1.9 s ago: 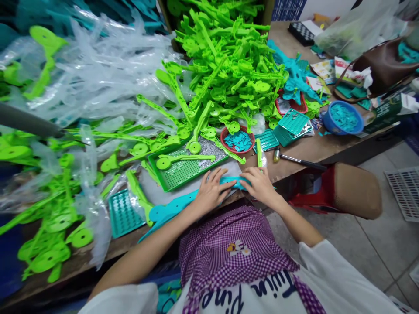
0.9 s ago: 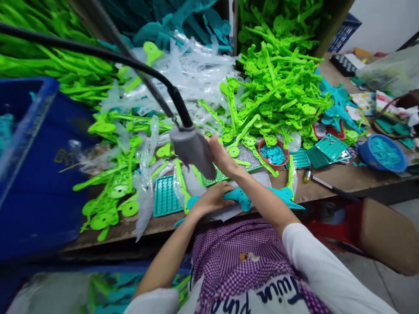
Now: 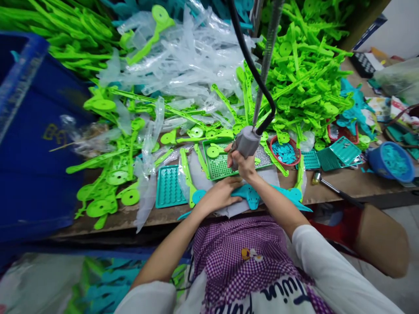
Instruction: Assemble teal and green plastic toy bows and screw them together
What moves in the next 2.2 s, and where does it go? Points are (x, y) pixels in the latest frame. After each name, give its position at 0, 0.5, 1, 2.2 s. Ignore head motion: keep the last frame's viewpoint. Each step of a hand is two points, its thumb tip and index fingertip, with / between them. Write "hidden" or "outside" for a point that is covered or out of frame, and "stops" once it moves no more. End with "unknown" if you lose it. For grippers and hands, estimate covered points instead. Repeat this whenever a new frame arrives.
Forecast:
gray electric screwdriver: (245, 146) (258, 143) (325, 179) (305, 152)
right hand: (229, 150)/(225, 150) (245, 148)/(235, 145) (305, 188)/(279, 170) (282, 163)/(261, 154)

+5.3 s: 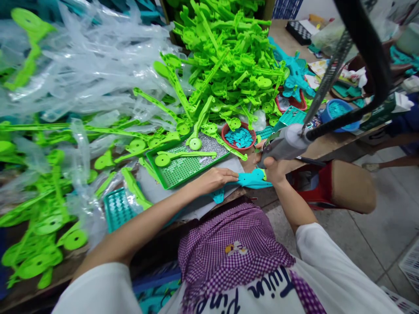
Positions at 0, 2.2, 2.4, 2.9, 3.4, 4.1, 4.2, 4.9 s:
teal and green toy bow: (219, 189) hidden hidden (224, 196) (223, 196) (226, 185) stops
gray electric screwdriver: hidden (213, 121) (173, 135) (182, 143) (184, 138) (275, 153) (272, 153) (246, 128)

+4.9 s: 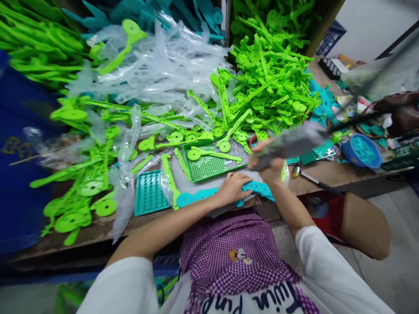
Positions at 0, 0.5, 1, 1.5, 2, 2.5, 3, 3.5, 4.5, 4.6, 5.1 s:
teal and green toy bow: (244, 192) (241, 198) (242, 195) (244, 189) (243, 188) (243, 190) (240, 201) (240, 200) (245, 188) (246, 187) (238, 189)
gray electric screwdriver: (291, 144) (215, 124) (233, 119) (339, 174) (314, 170) (253, 143) (211, 124) (212, 125) (339, 149) (342, 156) (328, 173)
left hand: (252, 192)/(254, 181) (250, 193)/(251, 178) (250, 192)/(253, 182) (250, 190)/(253, 180) (250, 190)/(252, 180) (251, 191)/(253, 180) (249, 193)/(251, 177) (251, 193)/(250, 175) (252, 189)/(254, 178) (254, 188)/(255, 176) (303, 212)/(297, 208)
right hand: (266, 158)/(249, 154) (199, 128)/(204, 141) (224, 124)/(217, 129) (325, 183)/(299, 170) (302, 176)/(289, 173) unknown

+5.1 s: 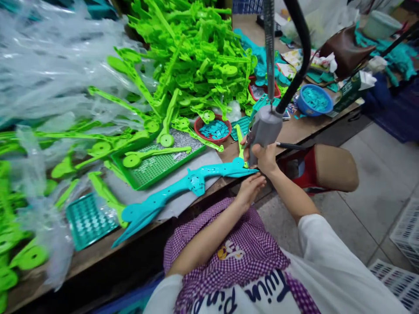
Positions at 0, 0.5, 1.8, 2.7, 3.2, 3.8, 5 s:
teal and green toy bow: (195, 181) (195, 179) (195, 180) (201, 182) (205, 179) (205, 177) (204, 187)
gray electric screwdriver: (263, 131) (276, 147) (222, 131) (10, 99) stops
left hand: (267, 179)/(262, 178) (258, 167)/(257, 171) (261, 171)/(259, 174) (130, 253)/(120, 248) (111, 220)/(117, 213) (127, 229)/(121, 222) (121, 243)/(93, 234)
right hand: (254, 147)/(247, 155) (255, 154)/(248, 158) (209, 151)/(221, 150) (161, 220)/(164, 226) (159, 214)/(162, 217) (157, 209)/(162, 213) (251, 130)/(254, 135)

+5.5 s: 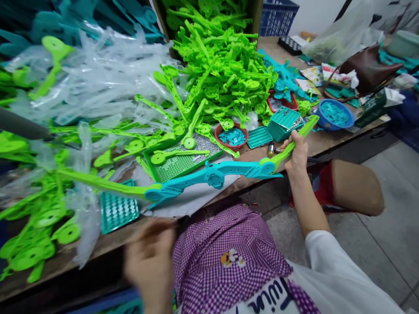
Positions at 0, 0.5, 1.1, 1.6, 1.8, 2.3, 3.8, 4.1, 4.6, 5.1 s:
teal and green toy bow: (213, 174) (211, 176) (209, 177) (205, 171) (204, 171) (210, 174) stops
left hand: (188, 219)/(176, 207) (269, 180)/(261, 172) (266, 178)/(259, 170) (260, 169)/(254, 161) (260, 170)/(255, 160) (228, 198)/(228, 185) (200, 178)/(198, 171) (200, 178)/(199, 171) (201, 179)/(198, 172) (207, 180)/(205, 168)
right hand: (293, 128)/(291, 142) (297, 127)/(294, 143) (303, 143)/(294, 154) (294, 136)/(283, 146) (293, 134)/(283, 144) (293, 146)/(283, 153) (253, 144)/(251, 144) (256, 142)/(254, 143) (250, 150)/(248, 150) (249, 148)/(246, 149)

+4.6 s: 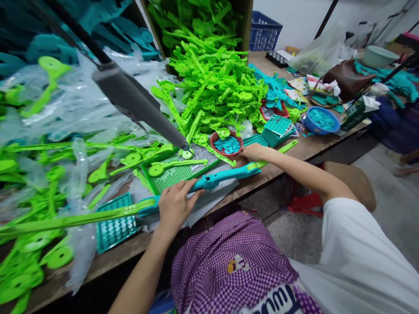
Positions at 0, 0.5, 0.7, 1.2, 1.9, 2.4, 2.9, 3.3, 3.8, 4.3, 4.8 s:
teal and green toy bow: (209, 181) (210, 181) (210, 180) (210, 181) (211, 182) (211, 183) (213, 188) (216, 192) (214, 188) (214, 182) (212, 183)
left hand: (200, 189)/(198, 182) (207, 190)/(204, 178) (215, 187)/(210, 171) (215, 185)/(210, 178) (216, 186)/(212, 178) (216, 187)/(212, 180) (216, 192)/(214, 184) (217, 195)/(215, 188) (217, 191)/(213, 182) (216, 189)/(212, 176) (152, 208)/(155, 198)
right hand: (247, 157)/(244, 157) (245, 155)/(243, 156) (242, 142)/(238, 143) (254, 165)/(258, 166) (251, 163)/(251, 165) (255, 176)/(249, 166) (254, 175)/(251, 166) (278, 164)/(273, 164) (264, 151)/(251, 141) (223, 183)/(220, 174) (221, 179)/(220, 173)

